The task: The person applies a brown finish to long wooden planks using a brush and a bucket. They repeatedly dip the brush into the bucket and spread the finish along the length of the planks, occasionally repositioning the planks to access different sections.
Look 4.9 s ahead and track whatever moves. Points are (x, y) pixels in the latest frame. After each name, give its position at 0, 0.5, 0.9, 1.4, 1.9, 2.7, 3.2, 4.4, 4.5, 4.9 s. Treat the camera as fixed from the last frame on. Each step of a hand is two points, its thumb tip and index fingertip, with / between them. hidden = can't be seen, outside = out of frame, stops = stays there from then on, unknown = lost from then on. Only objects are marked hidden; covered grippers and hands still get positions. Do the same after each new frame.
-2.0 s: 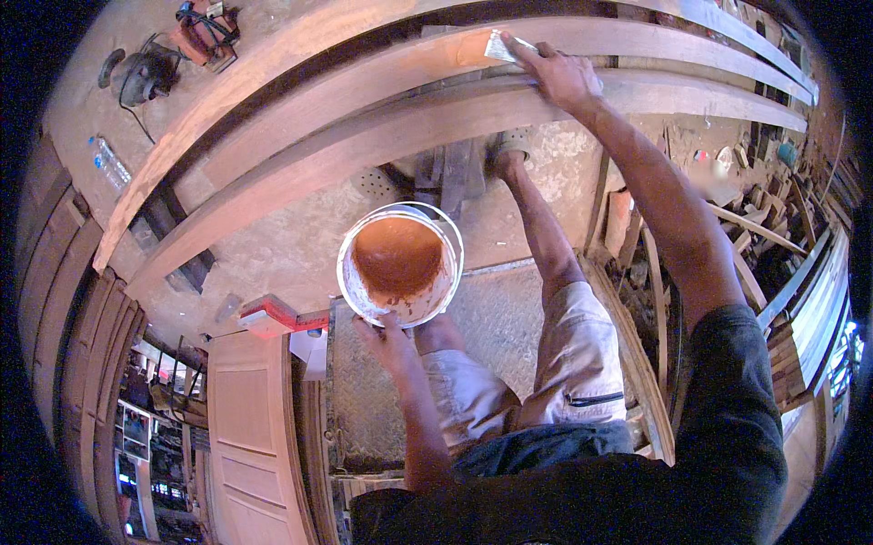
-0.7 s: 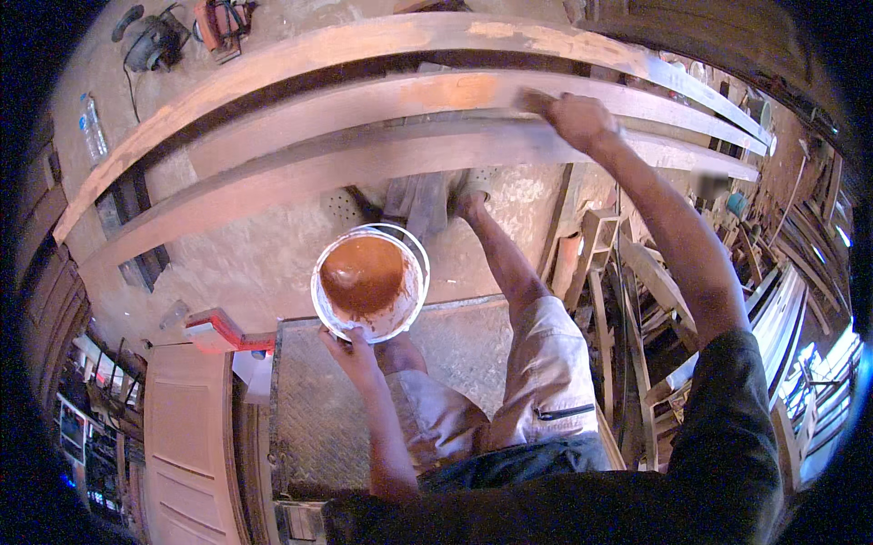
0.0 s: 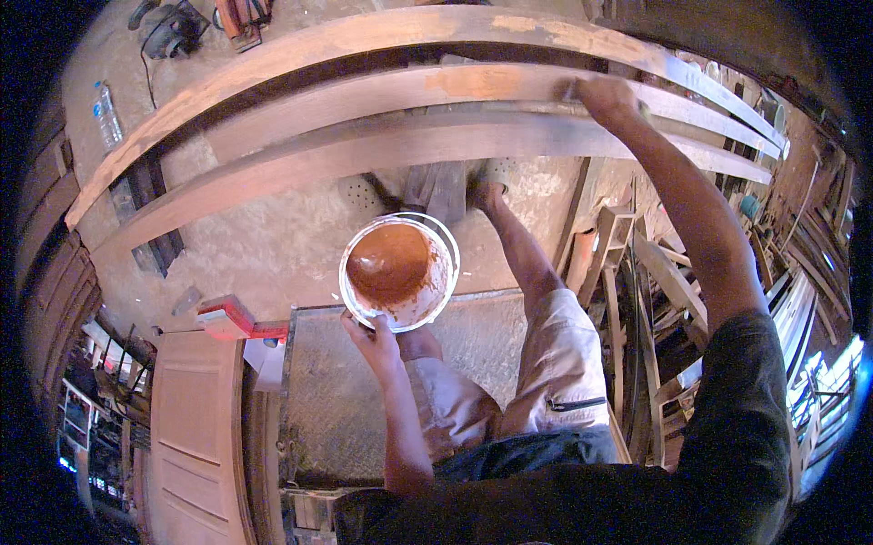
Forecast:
white plastic bucket of orange-brown filler: (396, 274) (395, 279) (396, 278) (399, 268) (405, 279) (394, 278) (398, 272) (414, 247) (413, 248) (376, 249)
metal putty knife: (576, 91) (501, 90) (502, 88) (574, 106) (475, 88) (466, 84) (557, 74) (498, 290) (476, 312) (464, 345)
left hand: (378, 316)/(356, 304) (378, 317)/(357, 306) (379, 318)/(357, 307) (381, 311)/(362, 304) (388, 321)/(365, 309) (381, 318)/(360, 308) (380, 313)/(356, 301) (383, 277)/(361, 249) (381, 271)/(356, 242) (355, 266)/(329, 233)
right hand: (570, 92)/(561, 79) (509, 100)/(496, 72) (514, 104)/(490, 75) (578, 115)/(559, 93) (479, 96)/(465, 82) (481, 90)/(450, 74) (566, 79)/(553, 61) (514, 278)/(490, 290) (490, 300)/(469, 307) (475, 337)/(456, 350)

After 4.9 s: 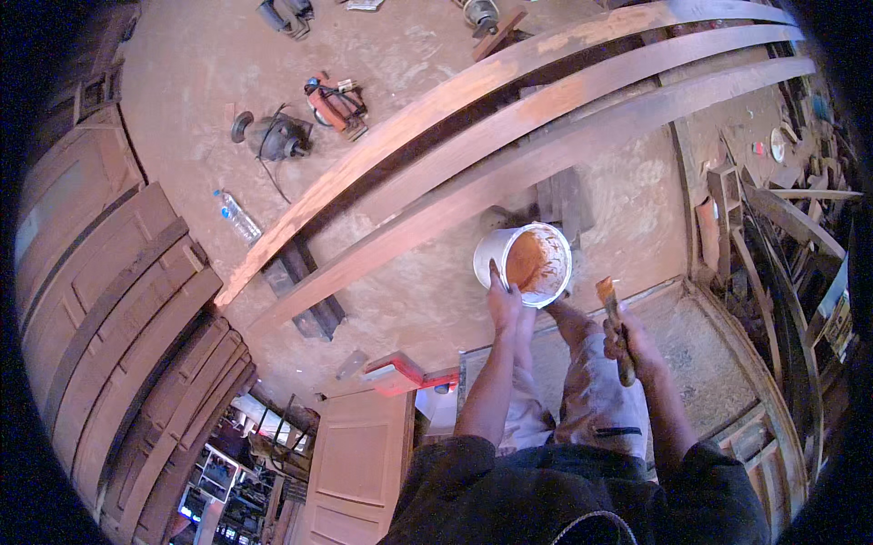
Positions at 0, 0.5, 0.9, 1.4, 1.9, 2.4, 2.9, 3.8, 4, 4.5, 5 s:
white plastic bucket of orange-brown filler: (527, 264) (478, 315) (414, 341) (348, 368) (293, 371) (294, 372) (298, 373) (325, 370) (347, 361) (416, 335) (516, 244)
metal putty knife: (614, 316) (572, 396) (479, 428) (313, 328) (305, 301) (321, 311) (311, 286) (358, 376) (404, 355) (462, 308) (472, 220)
left hand: (513, 282)/(485, 259) (464, 328)/(433, 309) (413, 365)/(394, 355) (351, 389)/(347, 382) (299, 387)/(300, 384) (299, 390)/(299, 385) (302, 391)/(303, 386) (324, 387)/(312, 373) (342, 381)/(332, 365) (393, 347)/(383, 326) (488, 243)/(486, 223)
right hand: (620, 306)/(608, 323) (582, 385)/(572, 407) (483, 423)/(477, 412) (310, 329)/(312, 311) (305, 306)/(305, 290) (319, 316)/(316, 299) (314, 291)/(309, 280) (359, 381)/(366, 382) (407, 364)/(409, 359) (458, 316)/(457, 312) (474, 222)/(470, 230)

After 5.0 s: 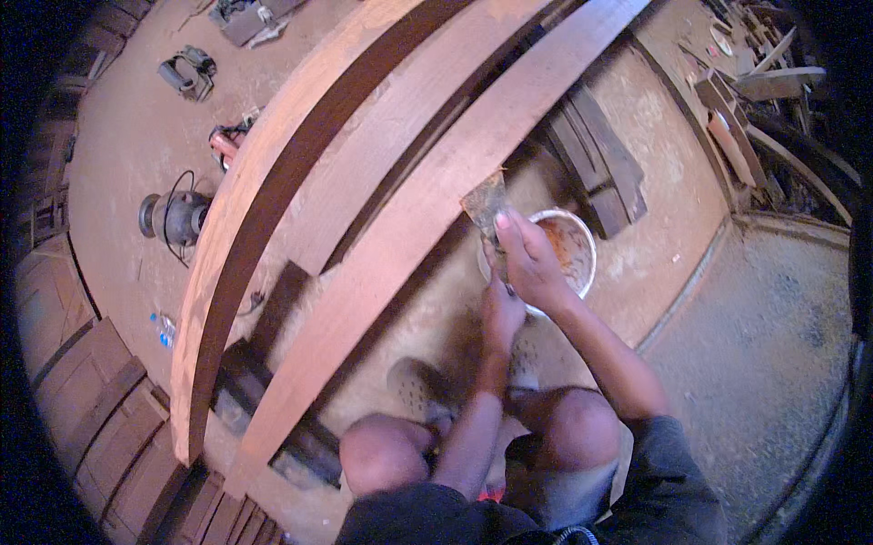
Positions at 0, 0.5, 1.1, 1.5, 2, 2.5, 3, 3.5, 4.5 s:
white plastic bucket of orange-brown filler: (562, 259) (549, 235) stops
metal putty knife: (492, 218) (424, 214) (473, 253) (418, 226) (445, 233) (506, 214) (489, 198) (487, 168) (410, 253)
left hand: (518, 282)/(500, 255) (471, 277)/(466, 265) (199, 446)/(227, 395) (280, 358)/(262, 330) (322, 336)/(277, 307) (328, 339)/(286, 312) (335, 341)/(286, 314) (339, 342)/(286, 312) (316, 336)/(283, 310)
right hand: (499, 217)/(495, 243) (429, 223)/(434, 249) (493, 254)/(472, 264) (421, 245)/(441, 221) (442, 253)/(459, 234) (516, 238)/(503, 184) (498, 215)/(474, 166) (500, 185)/(464, 143) (431, 265)/(399, 221)

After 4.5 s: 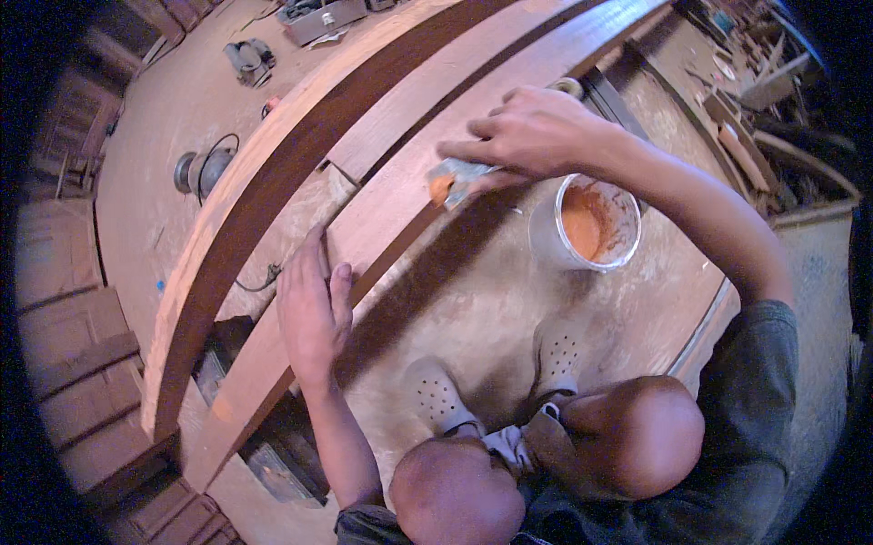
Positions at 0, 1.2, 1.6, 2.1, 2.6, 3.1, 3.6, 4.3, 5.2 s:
metal putty knife: (467, 174) (574, 306) (428, 246) (413, 269) (421, 275) (430, 281) (468, 250) (491, 261) (629, 266)
long wooden plank with a pointed end: (525, 79) (545, 68) (516, 76) (541, 89) (540, 121) (519, 88) (521, 94) (546, 83) (550, 88)
left hand: (344, 264)/(315, 230) (256, 385)/(212, 351) (272, 393)/(215, 364) (294, 390)/(241, 370) (295, 412)/(247, 388) (258, 344)/(256, 354) (285, 283)/(274, 269) (312, 303)/(304, 305) (358, 196)/(325, 165)
right hand: (488, 186)/(459, 142) (569, 306)/(574, 296) (419, 226)/(408, 236) (405, 213)/(383, 208) (419, 239)/(393, 242) (436, 243)/(413, 245) (465, 230)/(450, 243) (489, 249)/(461, 253) (617, 266)/(595, 270)

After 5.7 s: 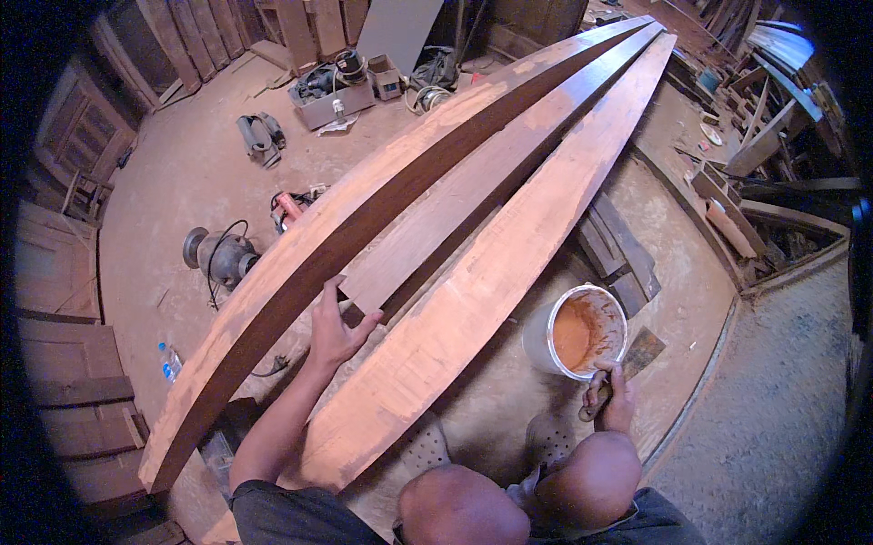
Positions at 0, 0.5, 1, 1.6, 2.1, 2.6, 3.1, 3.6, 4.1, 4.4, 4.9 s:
metal putty knife: (625, 371) (612, 367) (581, 249) (583, 263) (561, 253) (556, 261) hidden hidden hidden (575, 316) (639, 327)
long wooden plank with a pointed end: (543, 218) (543, 218) (558, 203) (521, 261) (563, 203) (561, 219) (568, 226) (550, 232) (545, 245) (555, 248) (574, 222)
shorter square-ended wooden plank: (525, 136) (548, 127) (538, 125) stops
left hand: (379, 315)/(342, 279) (382, 327)/(356, 297) (357, 378)/(364, 383) (328, 413)/(305, 384) (346, 508)/(285, 477) (333, 506)/(282, 479) (291, 514)/(275, 501) (306, 511)/(276, 490) (322, 529)/(273, 511) (306, 514)/(247, 484) (385, 327)/(347, 302)
right hand: (619, 366)/(598, 367) (602, 361)/(588, 381) (567, 222)/(564, 249) (587, 223)/(566, 230) (574, 194)/(550, 200) (567, 212)/(544, 213) (568, 245)/(545, 247) (575, 225)/(552, 230) (588, 252)/(565, 250) (597, 269)/(565, 275) (644, 311)/(626, 309)

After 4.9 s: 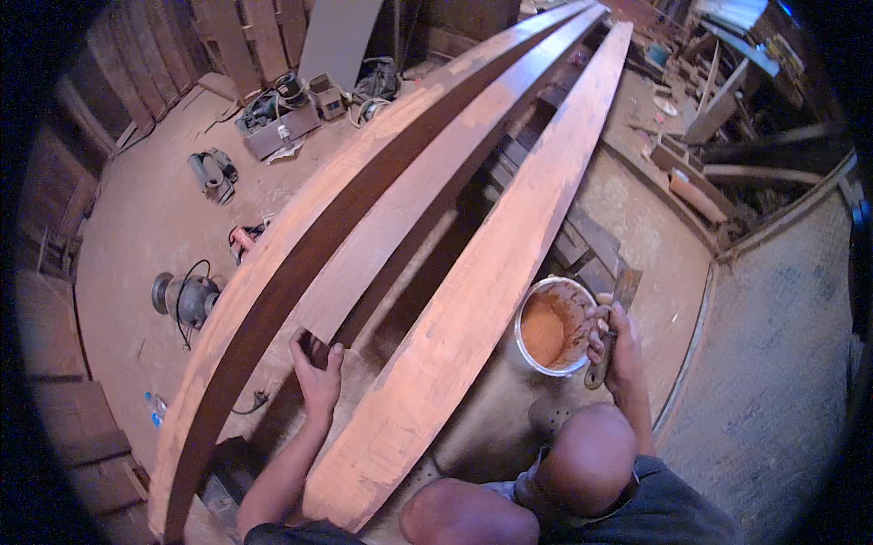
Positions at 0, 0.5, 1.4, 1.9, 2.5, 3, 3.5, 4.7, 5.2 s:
metal putty knife: (614, 320) (599, 326) (433, 270) (396, 253) (374, 233) (583, 242) (622, 281) (571, 328) (545, 331)
shorter square-ended wooden plank: (480, 123) (494, 108) (508, 128) (492, 123) (491, 123) (483, 129) (473, 126) (491, 126) (490, 130)
left hand: (344, 352)/(304, 330) (345, 334)/(301, 316) (379, 366)/(338, 332) (346, 348)/(318, 328) (301, 310)/(317, 309) (298, 305)/(323, 306) (295, 305)/(320, 299) (318, 312)/(332, 318) (311, 318)/(319, 324)
right hand: (617, 303)/(598, 302) (598, 314)/(583, 313) (446, 264)/(411, 234) (407, 258)/(386, 226) (391, 233)/(380, 206) (568, 247)/(571, 236) (613, 295)/(615, 291) (592, 344)/(588, 342) (560, 337)/(561, 342)

